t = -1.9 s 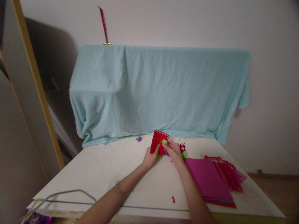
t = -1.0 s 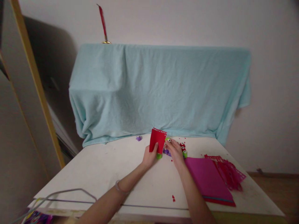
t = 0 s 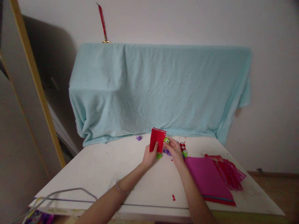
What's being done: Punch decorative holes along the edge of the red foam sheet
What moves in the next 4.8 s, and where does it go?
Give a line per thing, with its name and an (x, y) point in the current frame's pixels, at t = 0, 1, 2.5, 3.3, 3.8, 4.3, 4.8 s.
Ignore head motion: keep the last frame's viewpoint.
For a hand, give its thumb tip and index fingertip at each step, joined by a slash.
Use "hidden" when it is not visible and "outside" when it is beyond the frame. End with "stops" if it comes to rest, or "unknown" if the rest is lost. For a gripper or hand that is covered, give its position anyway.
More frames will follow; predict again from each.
red foam sheet: (158, 140) (159, 141) (161, 141) (163, 143) (161, 141) stops
right hand: (165, 143)/(166, 138) (167, 141)/(167, 138) (167, 142)/(168, 140) (169, 142)/(171, 144) (166, 142)/(167, 142) stops

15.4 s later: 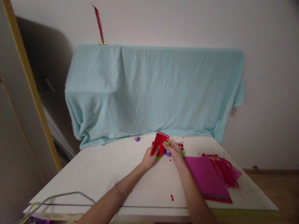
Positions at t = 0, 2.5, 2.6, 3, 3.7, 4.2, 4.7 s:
green craft punch: (166, 144) (174, 141) (172, 140) (171, 143) (169, 145) stops
right hand: (164, 144)/(165, 142) (176, 136)/(173, 139) (175, 137)/(173, 138) (168, 142)/(171, 140) (167, 144)/(168, 143) stops

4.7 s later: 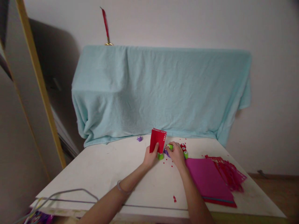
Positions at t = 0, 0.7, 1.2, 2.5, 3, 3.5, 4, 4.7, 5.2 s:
right hand: (168, 147)/(169, 145) (168, 147)/(168, 145) (168, 148)/(168, 145) (168, 148)/(168, 147) (168, 148)/(168, 146) (168, 148)/(168, 147) (168, 148)/(168, 148) (168, 146)/(168, 147) (165, 151)/(164, 150)

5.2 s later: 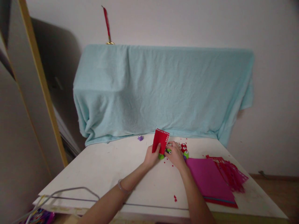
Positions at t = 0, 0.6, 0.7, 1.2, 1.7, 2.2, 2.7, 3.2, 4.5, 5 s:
purple craft punch: (166, 152) (166, 146) (167, 143) (170, 142) stops
right hand: (166, 151)/(165, 149) (167, 148)/(165, 144) (167, 146)/(166, 141) (168, 143)/(171, 140) (169, 142)/(170, 138) (168, 143)/(168, 137) stops

